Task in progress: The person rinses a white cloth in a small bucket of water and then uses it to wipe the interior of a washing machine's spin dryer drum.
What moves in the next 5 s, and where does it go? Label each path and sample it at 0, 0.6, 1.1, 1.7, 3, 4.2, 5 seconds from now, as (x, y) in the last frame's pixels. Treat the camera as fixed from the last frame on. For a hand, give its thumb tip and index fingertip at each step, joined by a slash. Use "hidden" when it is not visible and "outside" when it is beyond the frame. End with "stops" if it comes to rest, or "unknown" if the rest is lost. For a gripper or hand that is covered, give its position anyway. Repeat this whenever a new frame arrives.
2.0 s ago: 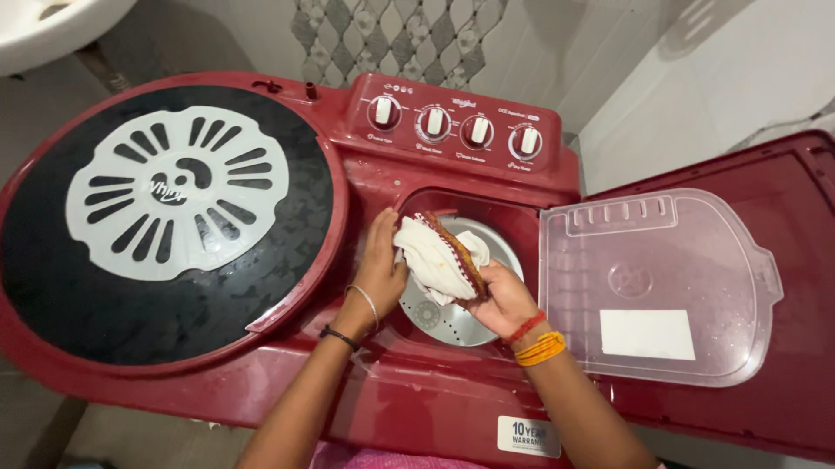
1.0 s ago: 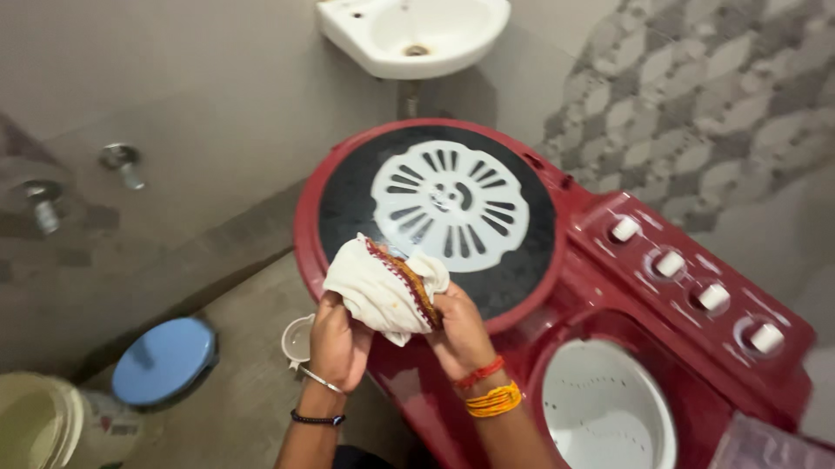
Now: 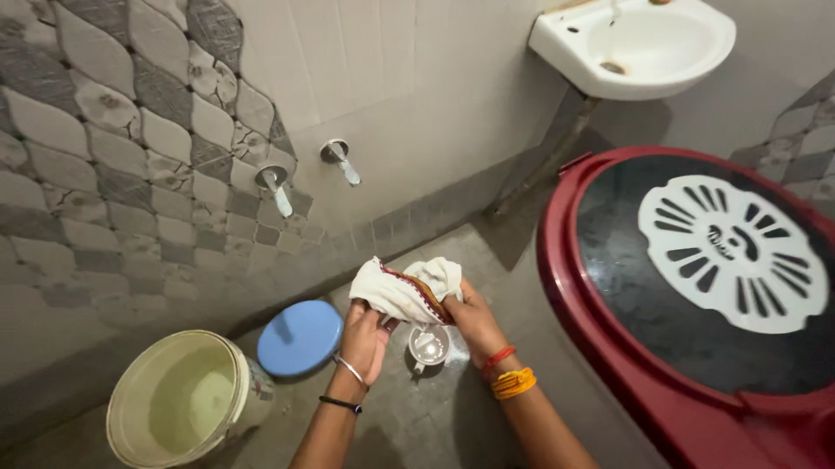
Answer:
white cloth with maroon and brown trim: (406, 289) (352, 285) (345, 292) (353, 332) (367, 297) (355, 286) (377, 326)
left hand: (381, 305)/(379, 273) (339, 287)/(344, 273) (320, 297)/(328, 280) (306, 318)/(325, 301) (354, 324)/(357, 298) (346, 269)/(342, 256) (350, 346)/(355, 303)
right hand: (446, 298)/(434, 272) (374, 293)/(365, 270) (361, 287)/(356, 276) (369, 320)/(357, 318) (366, 262)/(365, 266) (369, 265)/(364, 255) (363, 358)/(364, 351)

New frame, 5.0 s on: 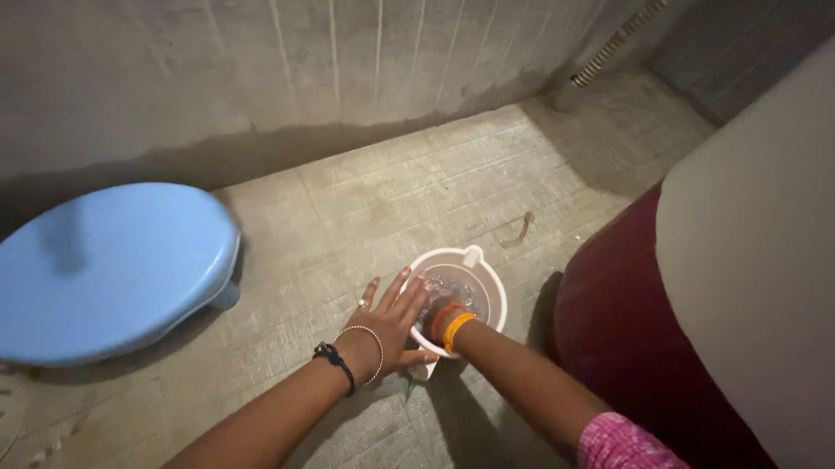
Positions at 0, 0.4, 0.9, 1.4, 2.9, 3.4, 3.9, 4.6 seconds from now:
white cloth with maroon and brown trim: (441, 297) (446, 285) (460, 255) (458, 274) (441, 303) (463, 284) (445, 298) (446, 301)
left hand: (434, 362)/(426, 286) (422, 345)/(420, 263) (473, 321)/(463, 275) (423, 301)/(411, 267) (433, 356)/(424, 277) (439, 346)/(425, 264) (435, 353)/(422, 271) (448, 365)/(430, 274)
right hand: (431, 346)/(426, 331) (431, 309)/(417, 297) (476, 208)/(485, 203) (526, 241)/(532, 234) (446, 341)/(442, 330) (475, 263)/(462, 234) (465, 283)/(454, 246) (440, 343)/(439, 331)

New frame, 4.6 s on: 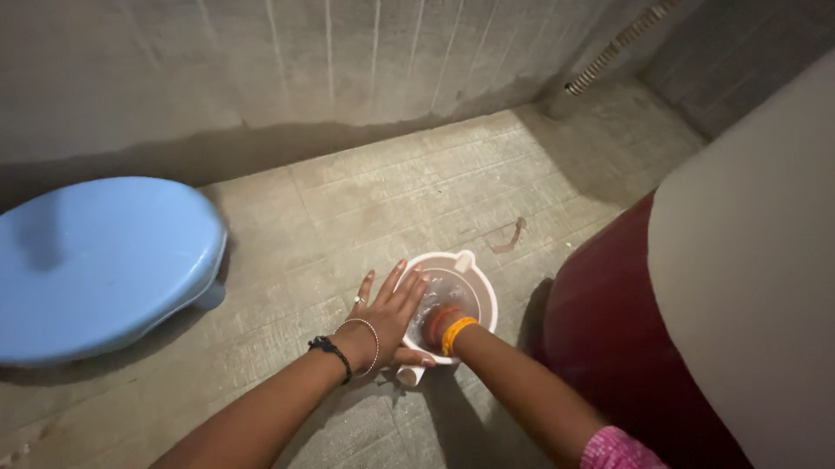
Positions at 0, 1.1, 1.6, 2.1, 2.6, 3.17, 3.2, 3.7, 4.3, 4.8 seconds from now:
white cloth with maroon and brown trim: (436, 302) (440, 307) (444, 308) (448, 309) (459, 271) (415, 267) (419, 265) (424, 250) (422, 248) (414, 258)
left hand: (433, 370)/(423, 277) (439, 375)/(425, 277) (439, 378)/(429, 275) (441, 352)/(421, 246) (460, 337)/(446, 256) (411, 264)/(411, 239) (411, 263)/(413, 238) (425, 277)/(426, 210) (444, 288)/(419, 240) (436, 286)/(430, 271)
right hand: (427, 344)/(427, 332) (423, 349)/(426, 338) (422, 342)/(420, 324) (458, 303)/(444, 277) (485, 266)/(490, 246) (439, 296)/(457, 230) (427, 305)/(446, 228) (420, 276)/(428, 225) (432, 259)/(422, 220) (441, 293)/(403, 230)

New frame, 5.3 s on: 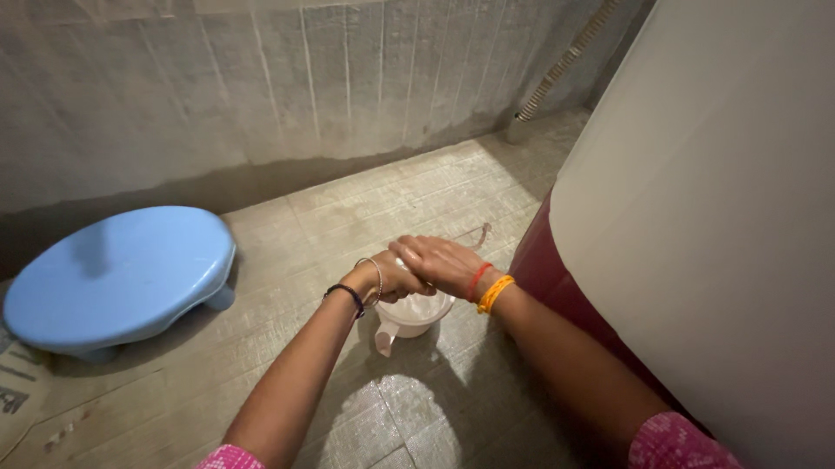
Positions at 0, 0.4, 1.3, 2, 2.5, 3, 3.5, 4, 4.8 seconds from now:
white cloth with maroon and brown trim: (403, 264) (412, 259) (413, 262) hidden hidden hidden hidden hidden (380, 235)
left hand: (430, 292)/(414, 282) (427, 272)/(416, 261) (409, 261)/(404, 256) (412, 294)/(408, 287) (411, 293)/(397, 282) (411, 278)/(402, 253) (410, 250)/(402, 251) (402, 248)/(399, 249) (400, 251)/(366, 220)
right hand: (417, 272)/(392, 243) (422, 265)/(420, 254) (425, 269)/(418, 252) (410, 272)/(387, 238) (402, 269)/(398, 245) (408, 261)/(408, 249) (410, 249)/(409, 239) (410, 247)/(409, 238) (403, 230)/(401, 217)

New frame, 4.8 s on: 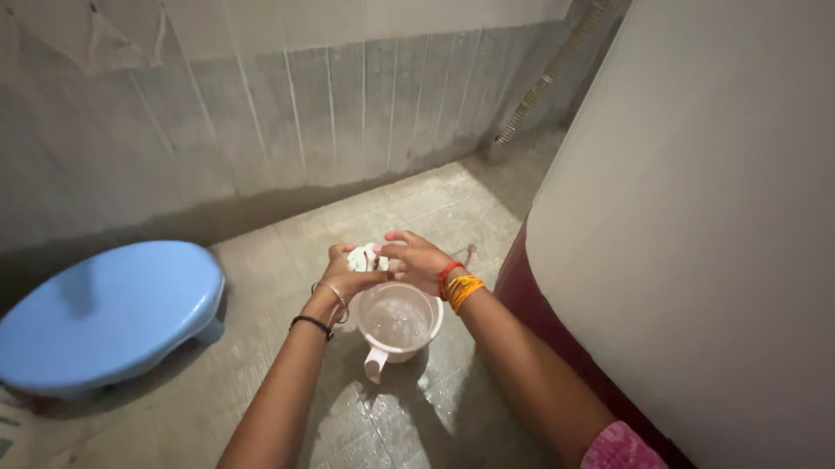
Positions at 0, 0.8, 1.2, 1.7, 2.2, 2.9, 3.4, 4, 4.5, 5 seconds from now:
white cloth with maroon and brown trim: (367, 259) (347, 170) (374, 195) (502, 173) hidden outside outside hidden hidden outside
left hand: (386, 274)/(353, 246) (300, 149)/(334, 148) (315, 158)/(340, 170) (381, 131)/(422, 122) unknown
right hand: (387, 254)/(386, 240) (367, 179)/(370, 152) (418, 216)/(381, 186) (584, 223)/(599, 169) unknown

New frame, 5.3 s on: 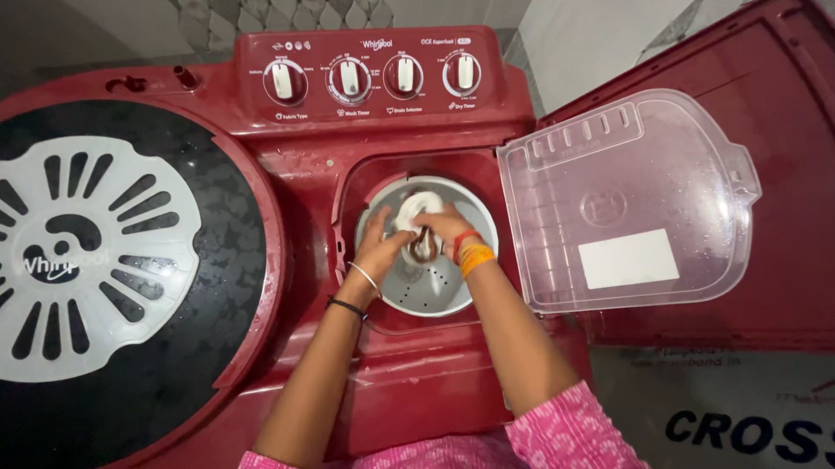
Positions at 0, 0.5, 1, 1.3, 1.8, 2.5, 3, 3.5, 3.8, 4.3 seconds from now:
white cloth with maroon and brown trim: (420, 225) (408, 216) (391, 261) (437, 202) (393, 226) (407, 213) (429, 210) (419, 313) (430, 279) (448, 229)
left hand: (410, 234)/(388, 207) (379, 217)/(378, 216) (379, 220)/(383, 214) (379, 217)/(383, 213) (375, 216)/(379, 213) (372, 214)/(378, 211) stops
right hand: (411, 223)/(420, 209) (404, 219)/(402, 217) (399, 272)/(395, 270) (434, 204)/(431, 200) (391, 242)/(390, 240) (403, 212)/(403, 205) (424, 211)/(426, 209) (414, 302)/(407, 300) (391, 265)/(382, 260) (449, 221)/(448, 219)

